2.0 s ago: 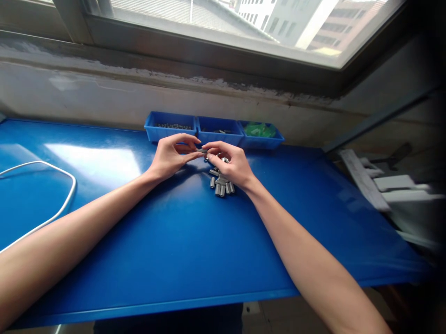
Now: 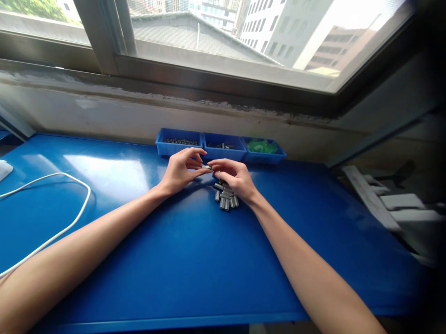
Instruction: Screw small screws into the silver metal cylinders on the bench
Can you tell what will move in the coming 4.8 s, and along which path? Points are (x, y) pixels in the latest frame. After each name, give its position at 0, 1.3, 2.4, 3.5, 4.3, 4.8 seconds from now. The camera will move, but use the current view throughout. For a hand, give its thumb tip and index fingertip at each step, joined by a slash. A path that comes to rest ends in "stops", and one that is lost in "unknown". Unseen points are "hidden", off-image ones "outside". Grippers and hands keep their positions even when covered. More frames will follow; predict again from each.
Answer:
silver metal cylinder: hidden (209, 173) (223, 146) hidden hidden hidden
silver metal cylinder: hidden hidden hidden (208, 164) (225, 146) hidden
left hand: (213, 171)/(206, 155) (211, 173)/(215, 169) (215, 181)/(214, 169) (212, 167)/(208, 155) (215, 187)/(227, 179) (212, 179)/(214, 177)
right hand: (216, 173)/(208, 165) (227, 162)/(224, 151) (224, 162)/(223, 141) (218, 168)/(214, 156) (229, 159)/(230, 140) (227, 161)/(225, 145)

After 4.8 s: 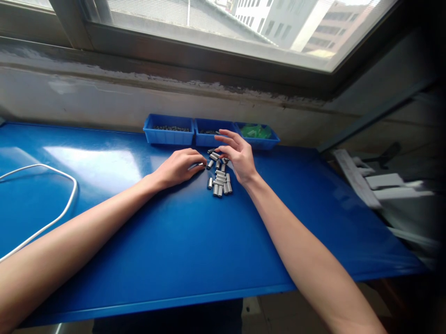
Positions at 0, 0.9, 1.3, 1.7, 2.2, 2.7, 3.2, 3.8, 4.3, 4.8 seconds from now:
silver metal cylinder: (201, 165) (202, 152) (220, 130) hidden hidden hidden hidden hidden hidden hidden
silver metal cylinder: hidden hidden hidden (206, 166) (201, 160) (201, 150) (199, 155) hidden hidden hidden
silver metal cylinder: hidden hidden hidden hidden hidden hidden hidden hidden (208, 165) (202, 153)
left hand: (205, 166)/(208, 165) (203, 155)/(201, 137) (209, 170)/(217, 163) (207, 169)/(213, 167) (204, 165)/(210, 158) (204, 153)/(201, 146) (206, 161)/(199, 138) (210, 184)/(225, 176) (207, 167)/(208, 165) (205, 157)/(203, 142)
right hand: (220, 147)/(218, 130) (207, 157)/(201, 148) (221, 145)/(221, 125) (218, 147)/(215, 128) (215, 149)/(211, 141) (210, 153)/(206, 150) (208, 158)/(201, 152) (225, 143)/(225, 127) (226, 144)/(224, 133) (216, 149)/(212, 144)

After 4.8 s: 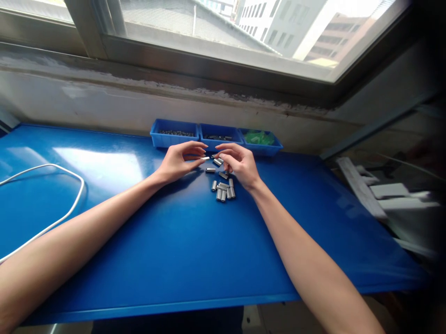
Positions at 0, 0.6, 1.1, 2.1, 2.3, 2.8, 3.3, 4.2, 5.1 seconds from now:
silver metal cylinder: (206, 158) (206, 158) (225, 137) hidden hidden hidden hidden hidden hidden
left hand: (209, 162)/(207, 148) (208, 164)/(206, 143) (213, 177)/(223, 174) (208, 160)/(203, 136) (209, 165)/(204, 136) (213, 179)/(226, 171) (213, 187)/(230, 179) (213, 175)/(209, 170) (211, 170)/(211, 163)
right hand: (220, 155)/(215, 149) (214, 160)/(207, 156) (227, 150)/(226, 133) (211, 163)/(205, 155) (209, 165)/(202, 157) (226, 152)/(226, 134) (226, 152)/(224, 140) (224, 153)/(220, 148) (216, 161)/(211, 158)

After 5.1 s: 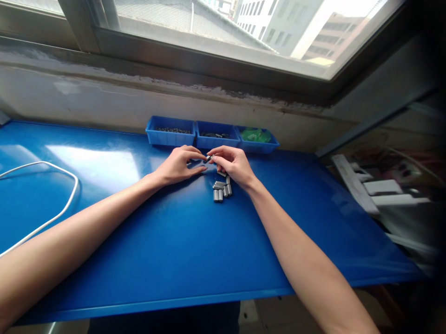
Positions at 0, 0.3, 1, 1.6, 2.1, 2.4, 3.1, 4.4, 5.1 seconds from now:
silver metal cylinder: (208, 159) (208, 161) (202, 160) (204, 154) (222, 130) hidden hidden hidden hidden
pile of silver metal cylinders: (222, 187) (222, 187) (222, 187) (222, 187) (222, 187) (225, 172) (209, 171) (212, 175) (212, 175)
left hand: (207, 167)/(208, 161) (208, 170)/(213, 161) (202, 161)/(206, 159) (205, 157)/(199, 145) (206, 157)/(205, 154) (204, 158)/(211, 154) (194, 145)/(198, 144) (204, 157)/(197, 154) (204, 158)/(202, 151)
right hand: (212, 158)/(208, 156) (214, 156)/(210, 154) (221, 152)/(216, 151) (210, 156)/(204, 152) (229, 133)/(224, 127) (212, 172)/(216, 152) (193, 175)/(193, 162) (212, 161)/(209, 157) (205, 158)/(205, 154)

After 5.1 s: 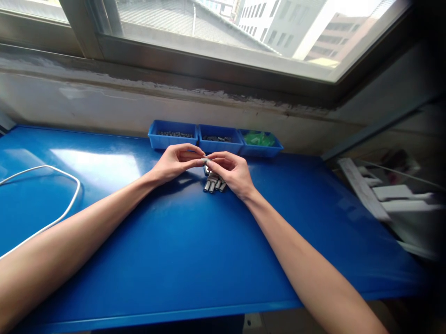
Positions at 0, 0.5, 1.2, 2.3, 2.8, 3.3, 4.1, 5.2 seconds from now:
silver metal cylinder: (206, 161) (222, 138) hidden hidden hidden hidden hidden hidden
silver metal cylinder: hidden hidden (199, 161) (216, 160) (219, 160) (225, 139) hidden hidden
silver metal cylinder: hidden hidden hidden hidden hidden hidden (203, 168) (213, 158)
left hand: (206, 163)/(204, 155) (202, 167)/(210, 162) (199, 161)/(204, 160) (218, 160)/(210, 142) (217, 159)/(210, 145) (215, 153)/(213, 151) (206, 170)/(208, 169) (216, 162)/(207, 158)
right hand: (208, 162)/(207, 158) (225, 147)/(228, 137) (222, 156)/(220, 150) (218, 157)/(214, 153) (224, 156)/(217, 155) (235, 147)/(226, 139) (229, 147)/(223, 143) (225, 150)/(218, 149)

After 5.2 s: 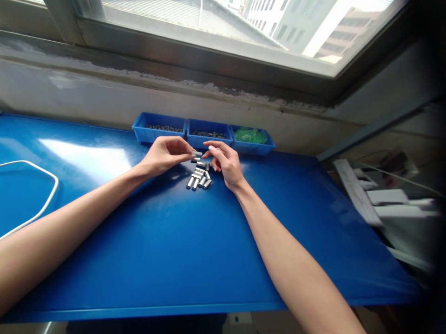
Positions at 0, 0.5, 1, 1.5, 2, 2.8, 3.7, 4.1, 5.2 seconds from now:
silver metal cylinder: hidden hidden hidden (194, 157) (194, 154) (210, 135) hidden hidden hidden
silver metal cylinder: hidden hidden hidden hidden hidden hidden (194, 159) (195, 155) (207, 135)
left hand: (198, 157)/(191, 154) (199, 156)/(191, 151) (195, 163)/(200, 159) (197, 159)/(197, 152) (196, 160)/(192, 147) (200, 168)/(206, 164) (195, 160)/(198, 152) (197, 160)/(194, 153) (197, 166)/(200, 164)
right hand: (210, 146)/(204, 144) (205, 155)/(199, 149) (213, 148)/(213, 130) (210, 149)/(205, 146) (202, 157)/(197, 149) (212, 150)/(211, 130) (211, 151)/(208, 138) (202, 155)/(199, 148) (208, 150)/(209, 127)

